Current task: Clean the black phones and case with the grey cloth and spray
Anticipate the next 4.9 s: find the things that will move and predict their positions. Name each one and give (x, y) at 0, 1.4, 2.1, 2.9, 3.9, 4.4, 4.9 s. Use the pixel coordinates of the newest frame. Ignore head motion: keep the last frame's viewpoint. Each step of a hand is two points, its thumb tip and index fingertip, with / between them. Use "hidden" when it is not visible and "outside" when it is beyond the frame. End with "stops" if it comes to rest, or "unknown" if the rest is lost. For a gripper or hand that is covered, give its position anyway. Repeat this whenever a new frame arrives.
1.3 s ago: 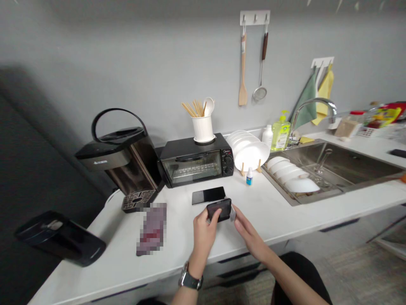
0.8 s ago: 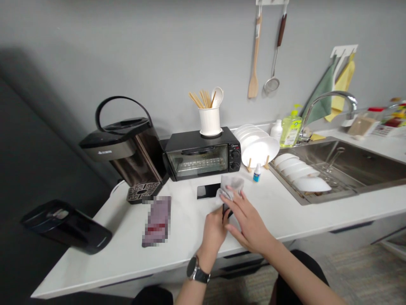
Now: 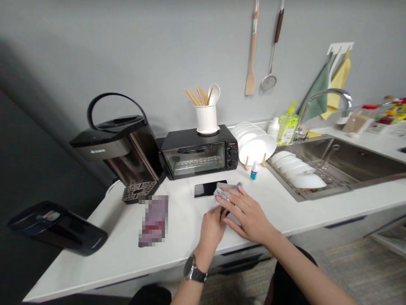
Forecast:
black phone case: (225, 212) (225, 204) (226, 201) (224, 206) (225, 208) (225, 207) (224, 213)
left hand: (223, 211)/(229, 213) (220, 211)/(226, 210) (221, 211)/(226, 205) (222, 210)/(227, 203) (223, 209)/(224, 199) (222, 209)/(225, 201) (221, 210)/(226, 205)
right hand: (225, 218)/(217, 198) (218, 200)/(221, 181) (221, 198)/(226, 180) (224, 195)/(220, 187) (221, 191)/(224, 179) (220, 192)/(225, 175) (221, 198)/(212, 187)

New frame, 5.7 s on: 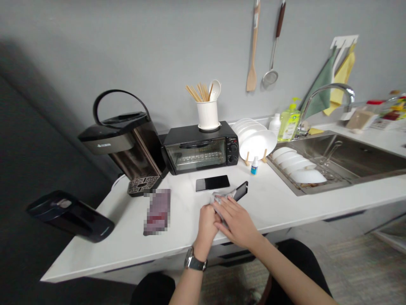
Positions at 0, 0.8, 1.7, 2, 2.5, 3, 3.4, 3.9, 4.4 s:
black phone case: (235, 196) (229, 202) (238, 196) (230, 204) (238, 196) (238, 196) (231, 201) (231, 202) (239, 195)
grey cloth: (221, 198) (241, 186) (225, 199) (242, 189) (220, 202) (217, 200) (245, 183) (242, 185) (222, 201)
left hand: (219, 208)/(225, 212) (226, 204)/(231, 201) (224, 208)/(228, 206) (226, 205)/(230, 205) (222, 209)/(227, 209) (223, 206)/(228, 208) (228, 203)/(230, 207) (228, 204)/(230, 207) (224, 208)/(228, 208)
right hand: (216, 224)/(211, 206) (236, 197)/(234, 185) (219, 221)/(217, 201) (236, 199)/(232, 186) (217, 227)/(213, 204) (210, 227)/(208, 205) (239, 190)/(238, 181) (237, 195)/(235, 181) (217, 225)/(213, 202)

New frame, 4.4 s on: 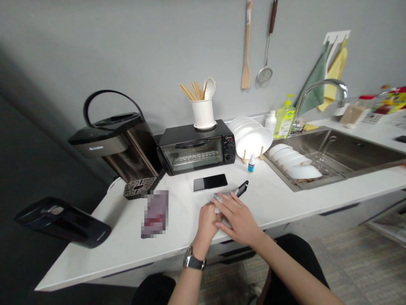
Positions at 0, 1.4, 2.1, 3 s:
black phone case: (237, 193) (231, 197) (230, 199) (230, 202)
grey cloth: (219, 200) (226, 196) (228, 194) (244, 190)
right hand: (216, 224)/(211, 201) (221, 217)/(219, 194) (224, 206)/(223, 188) (242, 190)/(238, 195)

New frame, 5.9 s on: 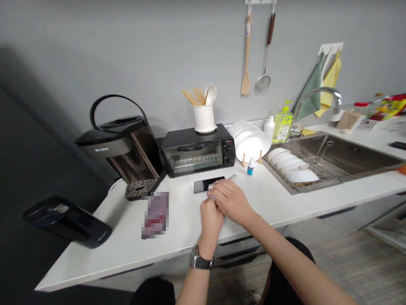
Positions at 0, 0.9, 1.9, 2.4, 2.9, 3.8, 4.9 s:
black phone case: hidden (226, 203) (225, 204) hidden hidden (238, 215) (234, 214)
grey cloth: (219, 186) (226, 185) (223, 184) (222, 187) (220, 185) (252, 185) (238, 206)
right hand: (214, 195)/(208, 195) (218, 192)/(219, 184) (217, 192)/(215, 183) (215, 196)/(208, 193) (214, 196)/(207, 193) (259, 197)/(253, 185) (224, 223)/(226, 204)

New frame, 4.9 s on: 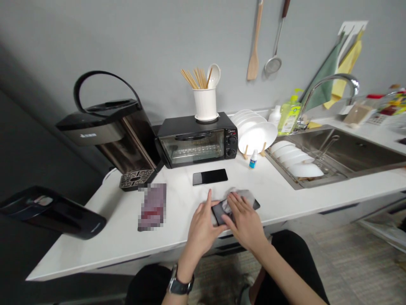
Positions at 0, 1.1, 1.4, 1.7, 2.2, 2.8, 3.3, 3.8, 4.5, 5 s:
grey cloth: (239, 200) (234, 212) (253, 198) (228, 210) (252, 197) (227, 215) (235, 202) (232, 215) (227, 217) (253, 197)
left hand: (222, 224)/(209, 189) (221, 225)/(208, 189) (224, 225)/(209, 189) (211, 225)/(208, 191) (224, 225)/(212, 189) (217, 222)/(211, 191) (218, 221)/(212, 190) (222, 225)/(213, 190) (216, 225)/(213, 191) (224, 224)/(215, 190)
right hand: (223, 217)/(225, 198) (231, 235)/(226, 212) (234, 211)/(240, 191) (206, 233)/(210, 207) (242, 210)/(244, 191) (229, 238)/(214, 217) (219, 214)/(230, 193) (235, 229)/(230, 209) (225, 237)/(216, 217) (240, 202)/(247, 185)

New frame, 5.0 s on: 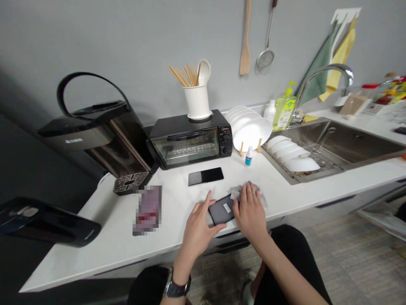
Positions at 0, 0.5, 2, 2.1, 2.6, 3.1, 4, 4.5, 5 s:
grey cloth: (249, 195) (222, 213) (249, 191) (244, 193) (247, 197) (224, 205) (273, 184) (218, 203) (235, 192)
left hand: (221, 224)/(210, 190) (211, 220)/(210, 192) (221, 223)/(212, 191) (217, 221)/(211, 191) (220, 223)/(213, 192) (212, 221)/(212, 193) (216, 214)/(211, 193) (210, 223)/(208, 192) (221, 223)/(214, 191)
right hand: (237, 200)/(243, 183) (218, 237)/(207, 219) (236, 205)/(241, 187) (228, 213)/(231, 193) (244, 217)/(236, 199) (219, 230)/(210, 211) (275, 183)/(270, 178) (213, 220)/(211, 206) (230, 210)/(232, 193)

